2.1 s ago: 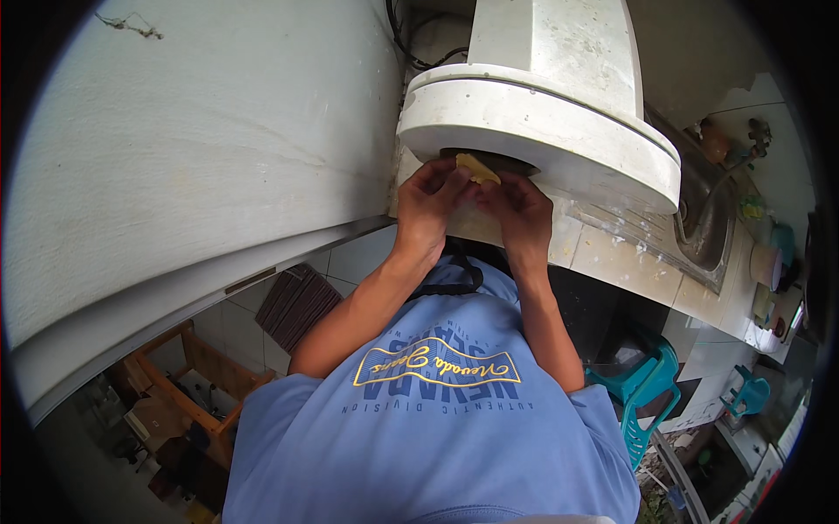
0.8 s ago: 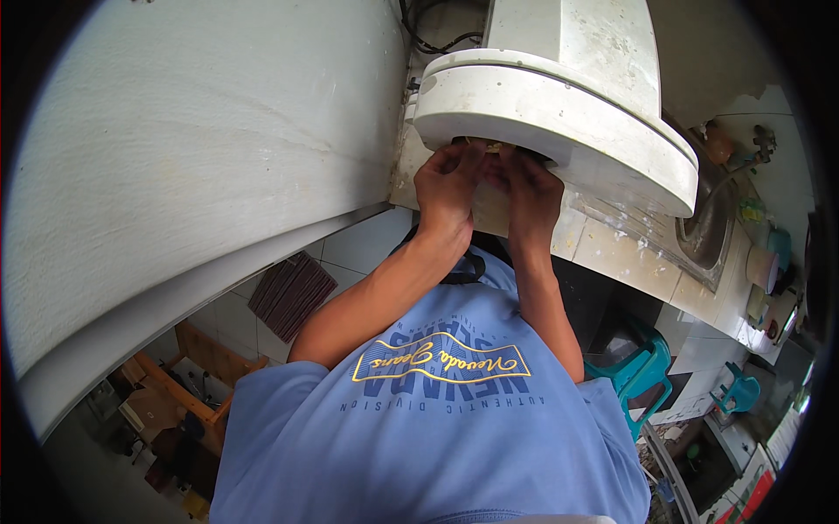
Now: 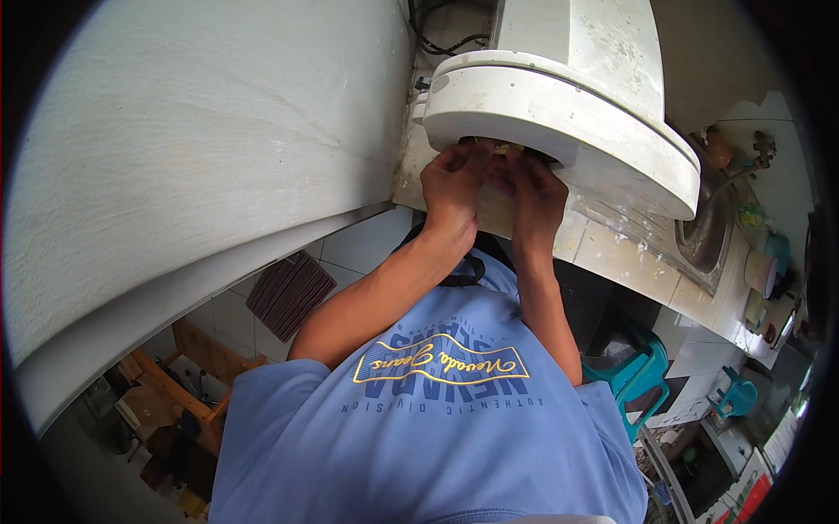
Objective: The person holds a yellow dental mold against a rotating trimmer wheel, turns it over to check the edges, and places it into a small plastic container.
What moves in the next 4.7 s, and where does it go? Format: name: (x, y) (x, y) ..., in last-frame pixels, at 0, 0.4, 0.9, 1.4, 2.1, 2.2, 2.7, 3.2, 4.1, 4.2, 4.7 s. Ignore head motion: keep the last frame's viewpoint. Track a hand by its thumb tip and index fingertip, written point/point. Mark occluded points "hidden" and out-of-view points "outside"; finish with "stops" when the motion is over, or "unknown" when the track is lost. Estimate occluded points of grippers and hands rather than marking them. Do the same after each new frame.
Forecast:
small yellow dental mold: (501, 149) (501, 149) (496, 156) (486, 162) (495, 156) (495, 153) (500, 148) (499, 149) (493, 147) stops
left hand: (487, 144)/(484, 148) (488, 144)/(485, 147) (487, 161)/(484, 154) (484, 171)/(477, 143) (479, 165)/(474, 152) (479, 157)/(476, 149) (484, 142)/(482, 142) (481, 143)/(481, 144) (476, 148)/(481, 147) stops
right hand: (513, 152)/(502, 155) (514, 156)/(503, 157) (514, 166)/(507, 161) (499, 185)/(518, 175) (523, 170)/(519, 162) (521, 168)/(517, 159) (517, 159)/(515, 149) stops

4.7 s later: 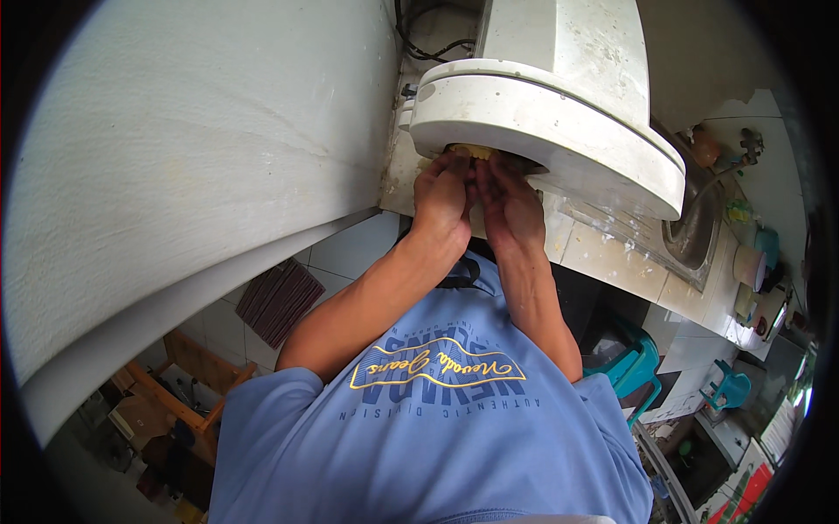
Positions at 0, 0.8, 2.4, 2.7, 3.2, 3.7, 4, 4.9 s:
small yellow dental mold: (477, 152) (480, 151) (491, 149) (489, 149) (497, 151) (500, 194) (546, 218) (657, 278)
left hand: (460, 154)/(468, 151) (464, 149)/(466, 149) (474, 146)/(472, 147) (470, 146)/(469, 147) (476, 151)/(474, 148) (491, 199)/(490, 175) (528, 221)/(539, 212) (661, 301)/(668, 282)
right hand: (497, 162)/(496, 155) (500, 159)/(497, 150) (508, 163)/(504, 152) (505, 161)/(503, 152) (511, 166)/(510, 156) (502, 211)/(523, 187) (547, 237)/(548, 217) (667, 282)/(665, 283)

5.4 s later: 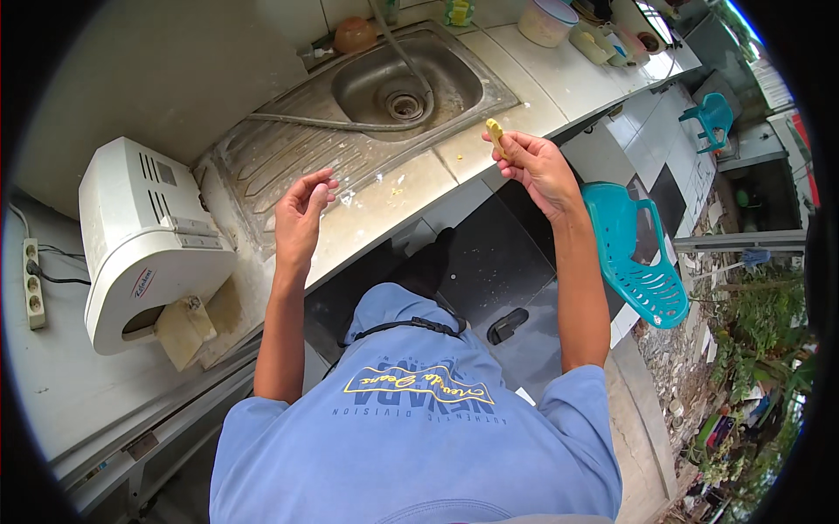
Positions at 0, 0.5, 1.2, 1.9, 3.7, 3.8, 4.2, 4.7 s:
small yellow dental mold: (497, 136) (505, 81) (615, 35) (645, 66) hidden hidden hidden hidden
yellow U-shaped dental mold: hidden hidden hidden (645, 26) (590, 24) (579, 47) (575, 249) (258, 394)
left hand: (322, 184)/(328, 172) (394, 66)/(388, 57) (612, 35)/(608, 27) (614, 41)/(605, 33) (478, 218)/(433, 224) (466, 262)/(429, 266) (514, 222)/(461, 231) (284, 353)/(261, 352)
right hand: (500, 135)/(484, 140) (519, 77)/(514, 71) (618, 42)/(626, 38) (650, 65)/(649, 65) (584, 36)/(579, 33) (561, 66)/(557, 57) (501, 215)/(498, 217) (351, 162)/(339, 147)

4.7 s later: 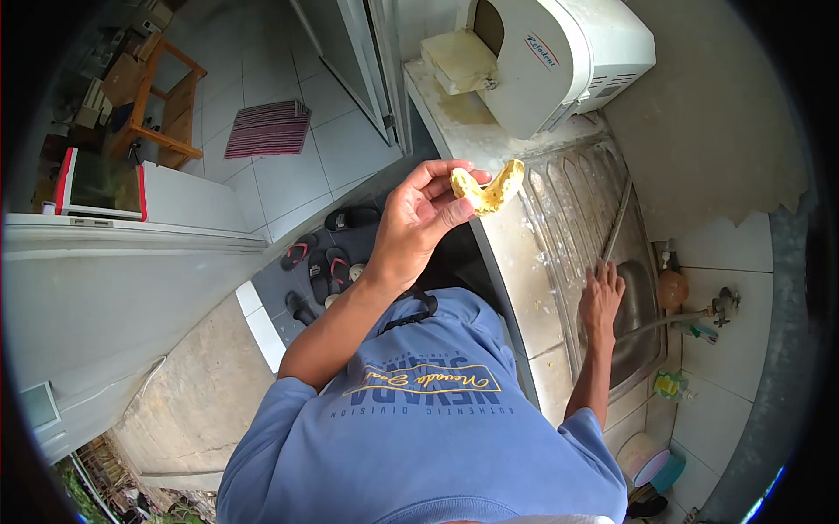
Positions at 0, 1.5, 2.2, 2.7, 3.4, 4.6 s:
yellow U-shaped dental mold: (488, 191) (481, 22) (482, 26) (484, 27) (481, 25) (486, 30)
left hand: (475, 201)/(470, 168) (479, 44)/(482, 54) (481, 46)/(483, 55) (477, 46)/(479, 51) stops
right hand: (578, 275)/(592, 266) (480, 61)/(489, 68) stops

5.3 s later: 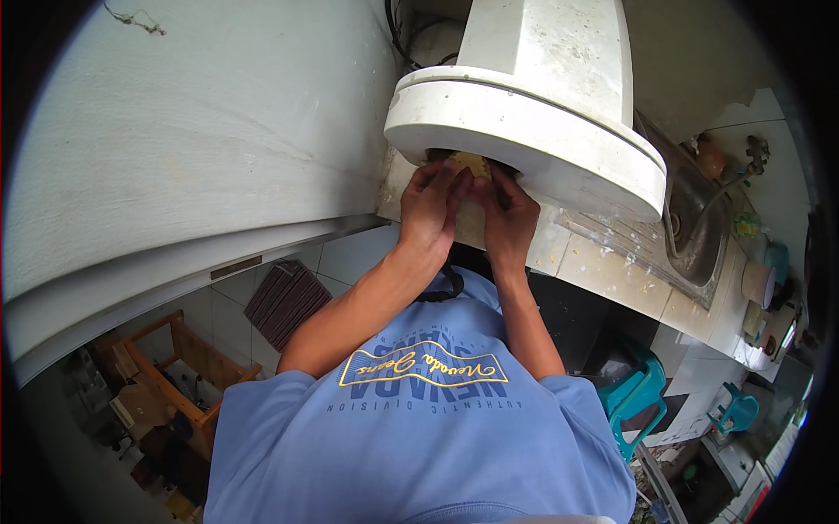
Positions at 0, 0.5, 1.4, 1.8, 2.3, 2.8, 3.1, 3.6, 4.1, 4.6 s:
yellow U-shaped dental mold: (469, 165) (467, 166) (461, 170) (459, 171) (456, 172) (453, 171) (452, 171) (453, 172) (451, 189) (457, 226)
left hand: (448, 163)/(445, 163) (445, 169)/(448, 165) (447, 166)/(454, 161) (444, 167)/(450, 161) (445, 171)/(444, 163) (443, 170)/(441, 164) (442, 169)/(440, 165) (441, 164)/(444, 160) (440, 199)/(436, 180) (454, 243)/(458, 208)
right hand: (478, 181)/(485, 167) (481, 181)/(485, 167) (474, 168)/(473, 170) (469, 166)/(473, 170) (470, 165)/(470, 165) (469, 161)/(468, 162) (468, 161)/(467, 161) (469, 160)/(467, 166) (473, 200)/(475, 192) (489, 233)/(493, 221)

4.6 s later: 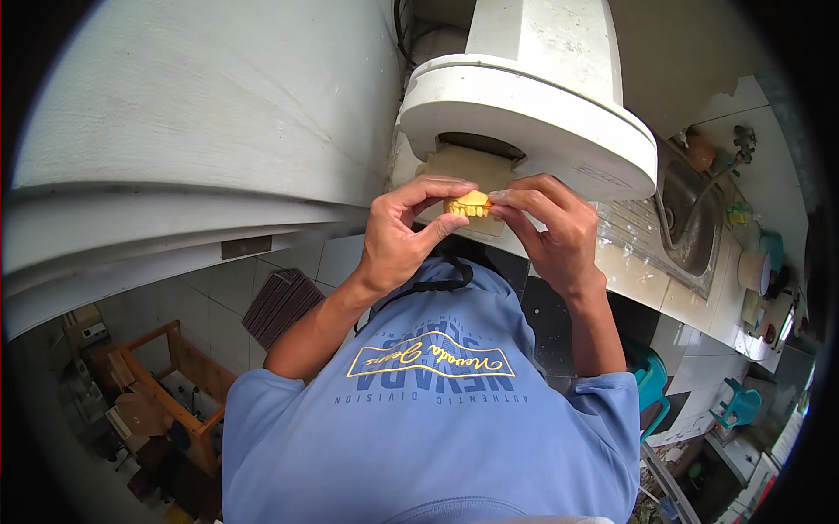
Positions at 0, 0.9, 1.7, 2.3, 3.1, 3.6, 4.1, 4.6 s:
yellow U-shaped dental mold: (468, 204) (483, 213) (468, 192) (474, 183) (478, 150) (474, 149) (474, 151) (480, 156)
left hand: (466, 221)/(469, 188) (476, 225)/(476, 185) (454, 193)/(454, 171) (471, 202)/(449, 150) (474, 150)/(464, 152) (469, 146)/(461, 153) (470, 148)/(460, 155) (471, 156)/(464, 154)
right hand: (499, 211)/(502, 199) (562, 223)/(563, 213) (481, 211)/(483, 198) (498, 194)/(498, 170) (500, 166)/(496, 160) (494, 160)/(494, 156) (494, 162)/(496, 156) (500, 170)/(499, 164)

